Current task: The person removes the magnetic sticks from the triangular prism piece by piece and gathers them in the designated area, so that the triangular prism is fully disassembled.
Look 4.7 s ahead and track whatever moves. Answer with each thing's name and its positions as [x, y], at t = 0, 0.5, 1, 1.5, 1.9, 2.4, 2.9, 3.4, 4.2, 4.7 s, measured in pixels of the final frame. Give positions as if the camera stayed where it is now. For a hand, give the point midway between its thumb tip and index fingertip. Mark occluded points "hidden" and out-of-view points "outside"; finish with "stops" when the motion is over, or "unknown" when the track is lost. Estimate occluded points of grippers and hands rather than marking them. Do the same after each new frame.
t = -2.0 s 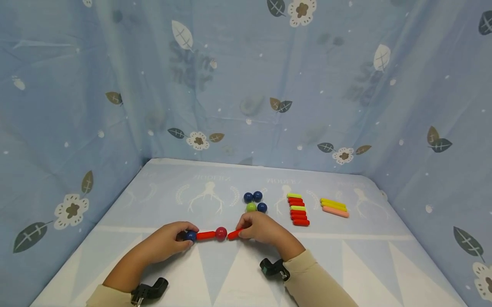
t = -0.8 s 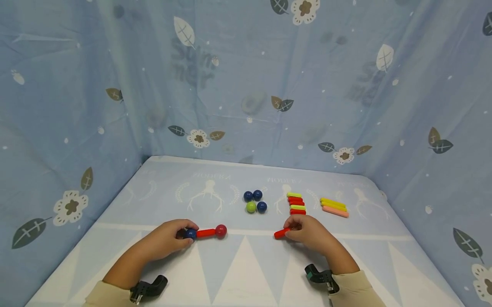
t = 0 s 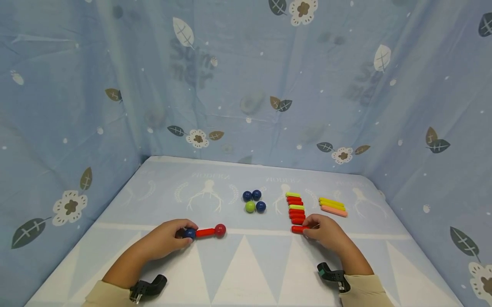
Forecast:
red magnetic ball: [220, 230] [220, 230] [220, 230] [220, 230] [220, 230] [220, 230] [222, 233] [222, 233] [221, 236] [241, 229]
right hand: [302, 231] [302, 228] [301, 225] [269, 233] [241, 239] [220, 226] [214, 236] [213, 237] [214, 239] [233, 230]

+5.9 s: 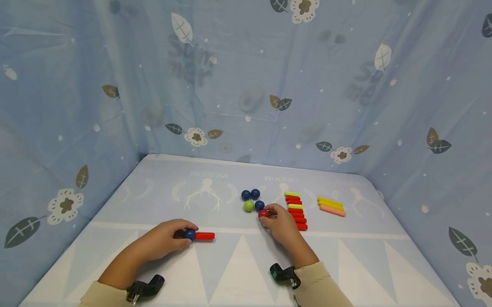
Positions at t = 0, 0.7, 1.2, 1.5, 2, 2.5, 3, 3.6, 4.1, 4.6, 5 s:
short red magnetic stick: [204, 235] [204, 235] [204, 236] [205, 233] [206, 240] [217, 236] [228, 234] [239, 235] [252, 234] [268, 232] [282, 230]
right hand: [259, 215] [219, 227] [202, 242] [202, 235] [205, 241] [216, 237] [227, 235] [238, 236] [251, 236] [266, 234] [282, 230]

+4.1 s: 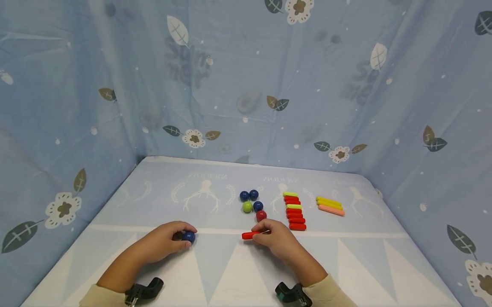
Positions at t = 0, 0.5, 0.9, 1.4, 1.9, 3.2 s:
short red magnetic stick: [251, 235] [266, 233] [281, 230] [297, 230] [301, 233] [300, 234]
dark blue magnetic ball: [189, 237] [189, 237] [189, 236] [188, 237] [189, 237] [245, 219]
left hand: [192, 239] [193, 239] [192, 239] [192, 239] [193, 239] [244, 222]
right hand: [250, 236] [264, 234] [281, 230] [298, 231] [302, 233] [306, 230]

